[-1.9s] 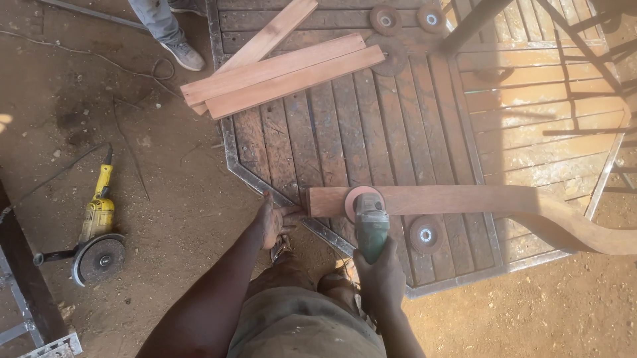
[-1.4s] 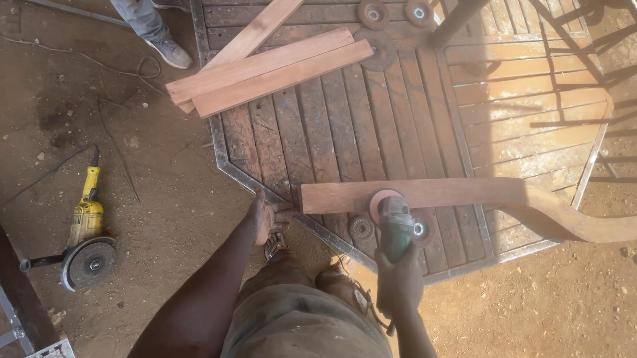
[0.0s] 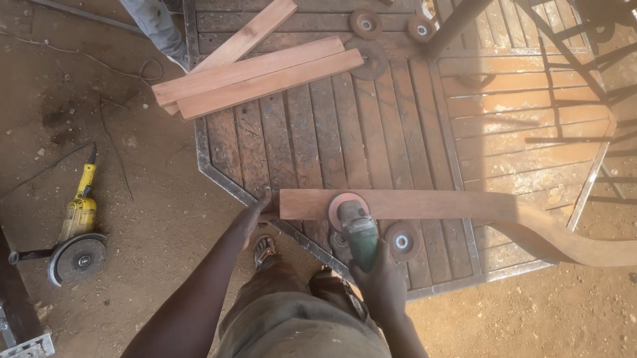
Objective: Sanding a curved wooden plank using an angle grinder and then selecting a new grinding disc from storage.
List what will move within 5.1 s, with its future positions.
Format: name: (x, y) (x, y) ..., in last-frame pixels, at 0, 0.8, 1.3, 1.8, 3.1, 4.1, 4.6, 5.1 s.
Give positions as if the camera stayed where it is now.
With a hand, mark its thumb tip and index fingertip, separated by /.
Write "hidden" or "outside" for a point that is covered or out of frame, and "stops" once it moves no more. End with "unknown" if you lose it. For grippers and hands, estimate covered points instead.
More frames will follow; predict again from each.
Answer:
green angle grinder: (360, 234) (541, 236) (390, 241) (540, 239) (597, 244) (558, 218) (560, 231) (437, 222)
left hand: (267, 192)/(262, 201) (294, 208)/(279, 213) (295, 206)/(269, 208) (294, 205)/(273, 211) (283, 205)/(273, 209) stops
right hand: (353, 263)/(373, 251) (522, 249)/(548, 248) (393, 272)/(407, 249) (521, 254)/(542, 263) (572, 258)/(592, 272) (547, 236)/(563, 243) (544, 244)/(559, 253) (439, 250)/(453, 236)

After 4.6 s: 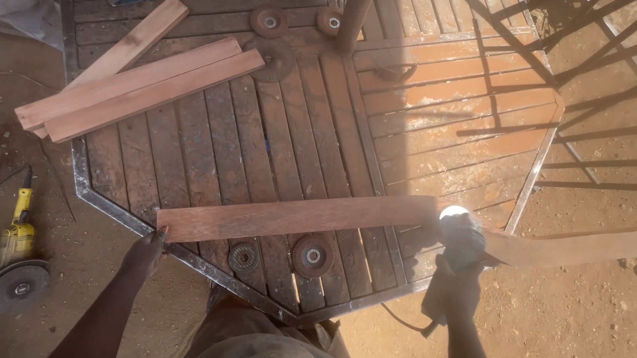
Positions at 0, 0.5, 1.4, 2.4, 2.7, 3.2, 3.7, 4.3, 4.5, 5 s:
green angle grinder: (462, 242) (323, 240) (301, 263) (263, 237) (166, 246) (155, 259) (164, 268) (310, 272) (231, 254) (327, 242)
long curved wooden plank: (418, 210) (418, 211) (420, 211) (386, 219) (358, 222) (348, 228) (363, 225) (374, 223) (375, 223) (405, 216)
left hand: (167, 225)/(169, 234) (167, 225)/(169, 235) (169, 223)/(168, 232) (126, 217)/(178, 232) (121, 210)/(181, 230) (125, 209)/(178, 236) (131, 210)/(180, 234) (158, 226)/(178, 229) (156, 229)/(176, 227) (167, 222)/(172, 226)
right hand: (441, 258)/(464, 265) (321, 272)/(340, 255) (299, 296)/(322, 268) (247, 264)/(276, 264) (150, 282)/(187, 261) (137, 298)/(171, 282) (150, 308)/(185, 280) (282, 292)/(315, 294) (215, 287)/(240, 284) (315, 273)/(335, 272)

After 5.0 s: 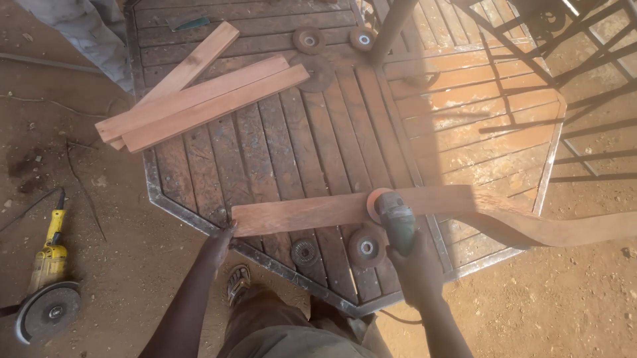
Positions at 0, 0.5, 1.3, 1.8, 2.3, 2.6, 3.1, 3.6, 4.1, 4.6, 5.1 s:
green angle grinder: (397, 222) (568, 248) (470, 281) (338, 235) (473, 272) (459, 261) (415, 244) (442, 247) (445, 242) (427, 235) (457, 238)
long curved wooden plank: (454, 199) (461, 200) (413, 206) (372, 212) stops
left hand: (237, 220)/(232, 227) (345, 230)/(335, 191) (303, 235)/(302, 209) (260, 248)/(252, 218) (254, 242)/(251, 218) stops
right hand: (391, 249)/(407, 248) (545, 260)/(559, 272) (461, 291)/(447, 301) (329, 269)/(351, 266) (451, 290)/(464, 301) (435, 277)/(446, 291) (399, 269)/(424, 256) (421, 270)/(434, 273) (430, 263)/(450, 260) (410, 256)/(425, 264) (440, 259)/(452, 261)

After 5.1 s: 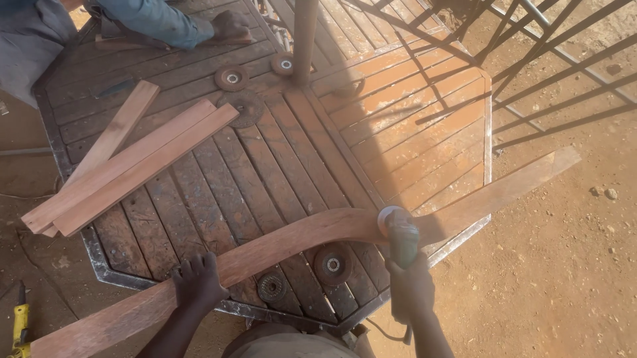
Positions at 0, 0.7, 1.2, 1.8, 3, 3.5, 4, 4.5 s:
green angle grinder: (402, 239) (316, 240) (453, 248) (333, 240) (364, 227) (480, 244) (259, 278) (362, 260)
left hand: (221, 291)/(209, 264) (226, 291)/(210, 263) (221, 290)/(207, 264) (223, 287)/(210, 264) (220, 287)/(208, 266) (222, 292)/(207, 265) (159, 336)/(128, 306) (156, 335)/(127, 305)
right hand: (389, 263)/(404, 261) (312, 264)/(335, 258) (437, 264)/(454, 276) (331, 270)/(350, 258) (358, 252)/(376, 254) (463, 261)/(480, 273) (267, 315)/(279, 284) (348, 287)/(367, 292)

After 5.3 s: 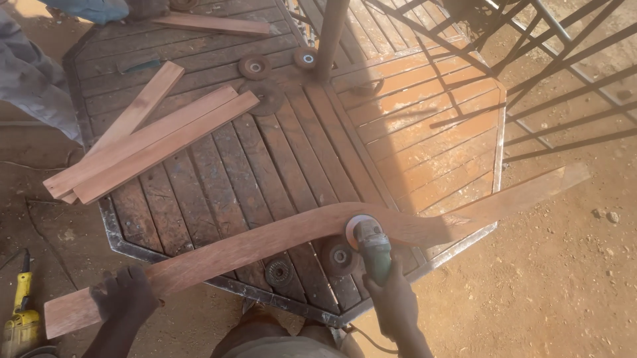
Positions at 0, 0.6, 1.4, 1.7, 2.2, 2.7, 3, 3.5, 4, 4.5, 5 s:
green angle grinder: (373, 249) (483, 241) (373, 250) (452, 240) (442, 250) (441, 258) (464, 261) (419, 268) (425, 267) (447, 270) (329, 265)
long curved wooden plank: (336, 219) (345, 220) (295, 230) (295, 230) (299, 229) (299, 227) (299, 227) (298, 228) (297, 228) stops
left hand: (164, 303)/(133, 274) (310, 241)/(307, 212) (253, 253)/(248, 224) (253, 255)/(248, 221) (255, 252)/(247, 220) (254, 250)/(247, 219) (255, 247)/(247, 219) (255, 252)/(245, 220) stops
right hand: (368, 278)/(388, 265) (476, 263)/(488, 261) (376, 283)/(389, 257) (448, 270)/(461, 268) (432, 278)/(446, 281) (433, 287)/(448, 289) (453, 285)/(469, 294) (415, 299)/(428, 298) (415, 294)/(428, 296) (434, 293)/(447, 302) (322, 299)/(342, 294)

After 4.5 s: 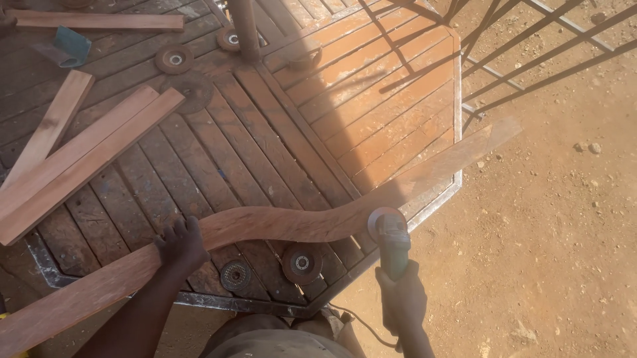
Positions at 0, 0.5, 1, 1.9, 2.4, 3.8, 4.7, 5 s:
green angle grinder: (392, 243) (271, 261) (324, 264) (361, 233) (349, 226) (448, 186) (418, 197) (491, 164)
left hand: (210, 257)/(191, 223) (206, 258)/(192, 228) (193, 267)/(177, 236) (189, 269)/(175, 236) (181, 263)/(170, 237) (245, 245)/(230, 208) (305, 227)/(262, 220) (305, 227)/(261, 219)
right hand: (380, 270)/(396, 276) (267, 298)/(289, 287) (303, 292)/(324, 302) (346, 261)/(365, 266) (346, 258)/(364, 248) (443, 214)/(460, 212) (436, 218)/(434, 214) (487, 187)/(504, 182)

